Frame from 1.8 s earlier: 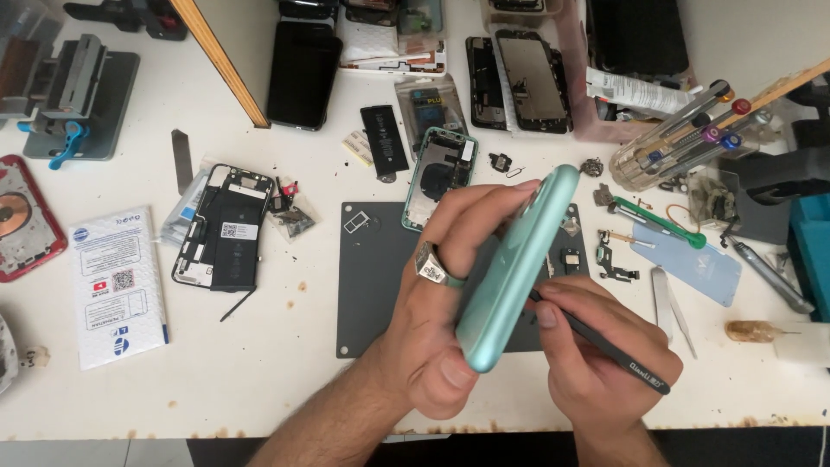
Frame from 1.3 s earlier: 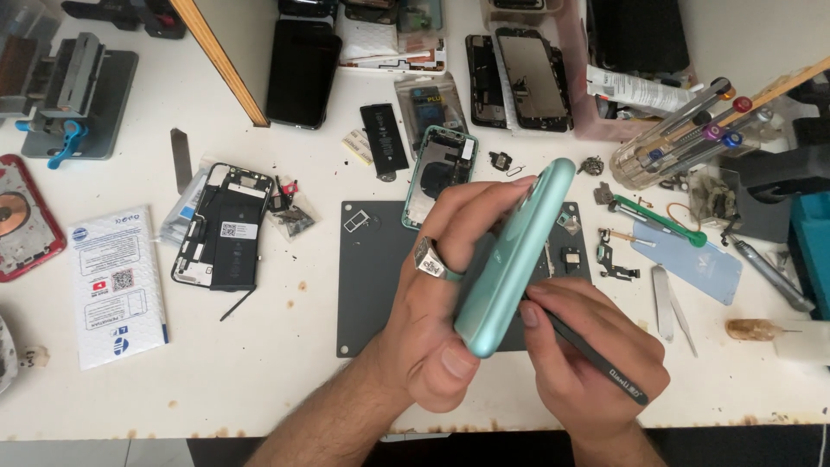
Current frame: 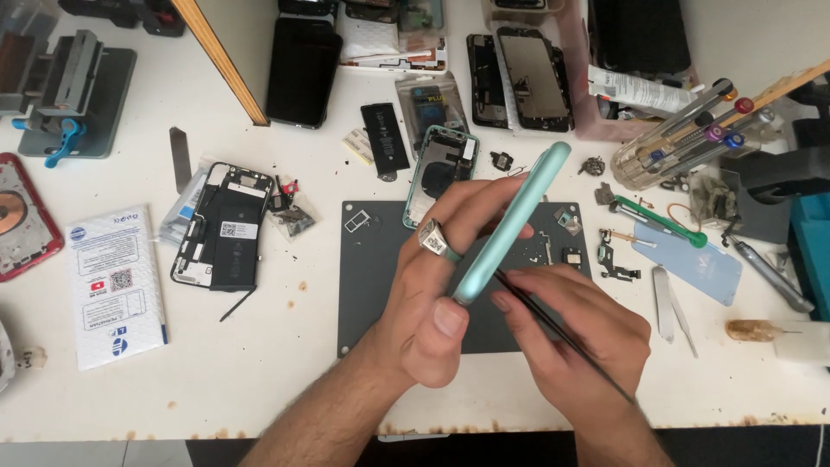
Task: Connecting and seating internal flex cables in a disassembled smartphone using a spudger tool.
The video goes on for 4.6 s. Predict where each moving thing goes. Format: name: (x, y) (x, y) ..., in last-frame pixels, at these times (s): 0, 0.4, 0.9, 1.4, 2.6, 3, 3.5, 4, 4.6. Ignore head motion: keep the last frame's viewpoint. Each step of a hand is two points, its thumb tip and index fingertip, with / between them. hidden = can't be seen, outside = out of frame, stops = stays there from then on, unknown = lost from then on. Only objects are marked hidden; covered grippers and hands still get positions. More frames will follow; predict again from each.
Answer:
mint green phone housing: (511, 224) (513, 224) (516, 226) (518, 227) (523, 232) (493, 221) (442, 223) (453, 237) (457, 242)
black spudger tool: (565, 337) (572, 331) (574, 337) (575, 338) (584, 341) (577, 330) (525, 308) (505, 306) (500, 306)
left hand: (454, 301)/(519, 188) (452, 300)/(521, 187) (450, 302)/(524, 188) (448, 299)/(528, 191) (457, 300)/(534, 197) (430, 255)/(522, 237) (399, 208)/(467, 201) (425, 231)/(474, 223) (415, 266)/(446, 281)
right hand: (501, 294)/(506, 279) (504, 294)/(508, 276) (503, 295)/(508, 277) (508, 301)/(513, 280) (515, 301)/(516, 286) (513, 303)/(519, 291) (479, 295)/(481, 282) (467, 289)/(465, 281) (465, 294)/(461, 284)

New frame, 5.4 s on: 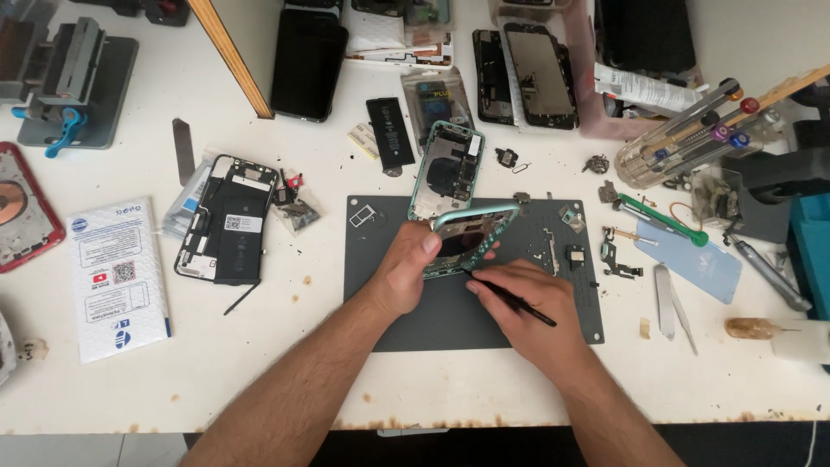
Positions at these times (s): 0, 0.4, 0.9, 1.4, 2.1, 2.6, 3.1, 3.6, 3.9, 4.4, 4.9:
left hand: (441, 240)/(425, 271) (441, 239)/(425, 270) (444, 237)/(424, 270) (441, 236)/(423, 270) (441, 236)/(423, 270) (442, 235)/(420, 267) (441, 236)/(421, 269) (441, 236)/(422, 268) (440, 237)/(428, 271) (436, 229)/(467, 262) (437, 228)/(480, 247)

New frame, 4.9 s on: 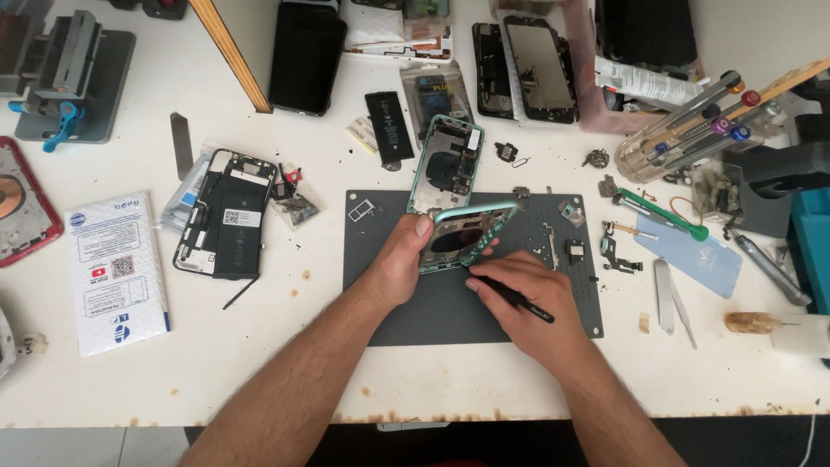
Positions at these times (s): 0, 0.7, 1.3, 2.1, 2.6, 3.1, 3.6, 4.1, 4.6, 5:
black spudger tool: (510, 294) (503, 303) (506, 302) (506, 302) (509, 300) (509, 298) (507, 300) (511, 300) (551, 286) (568, 273)
left hand: (436, 223)/(479, 242) (434, 219)/(485, 227) (432, 214)/(486, 225) (434, 216)/(485, 226) (433, 214)/(474, 216) (431, 213)/(484, 224) (432, 214)/(484, 226) (432, 214)/(481, 221) (426, 210)/(486, 223) (426, 208)/(483, 213)
right hand: (474, 282)/(469, 270) (470, 285)/(462, 277) (469, 286)/(461, 277) (470, 284)/(463, 276) (473, 285)/(466, 277) (473, 282)/(466, 272) (469, 285)/(464, 272) (472, 284)/(467, 275) (508, 273)/(505, 266) (533, 267)/(526, 259)

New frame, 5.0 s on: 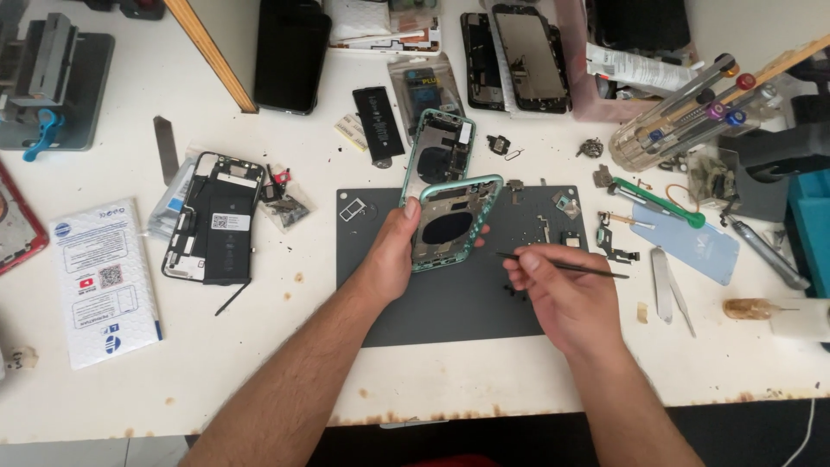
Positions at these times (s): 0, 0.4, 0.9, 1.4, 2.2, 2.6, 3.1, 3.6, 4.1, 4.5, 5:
mint green phone housing: (453, 223) (452, 221) (452, 219) (456, 202) (454, 203) (459, 216) stops
black spudger tool: (563, 265) (587, 266) (580, 268) (574, 252) (525, 246) (515, 252) (505, 254) (508, 257) (521, 265) (517, 266) (514, 267)
left hand: (416, 205)/(475, 207) (413, 198)/(476, 205) (419, 199)/(476, 203) (423, 180)/(476, 184) (416, 252)/(429, 210) (450, 246)/(455, 226) (455, 248)/(453, 234) (456, 242)/(443, 245) (455, 240)/(439, 241) stops
right hand: (528, 260)/(520, 252) (581, 261)/(560, 253) (603, 262)/(582, 258) (547, 251)/(532, 246) (482, 255)/(479, 241) (480, 258)/(473, 249) (473, 259)/(464, 248) (474, 260)/(466, 248) (484, 264)/(479, 253) (480, 263)/(475, 254) (477, 264)/(472, 253)

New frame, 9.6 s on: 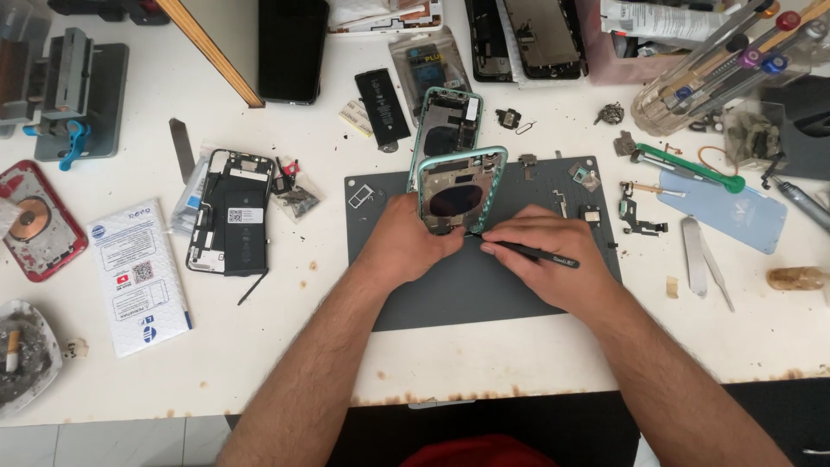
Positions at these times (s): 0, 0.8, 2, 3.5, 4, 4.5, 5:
black spudger tool: (525, 249) (525, 251) (526, 249) (519, 266) (521, 259) stops

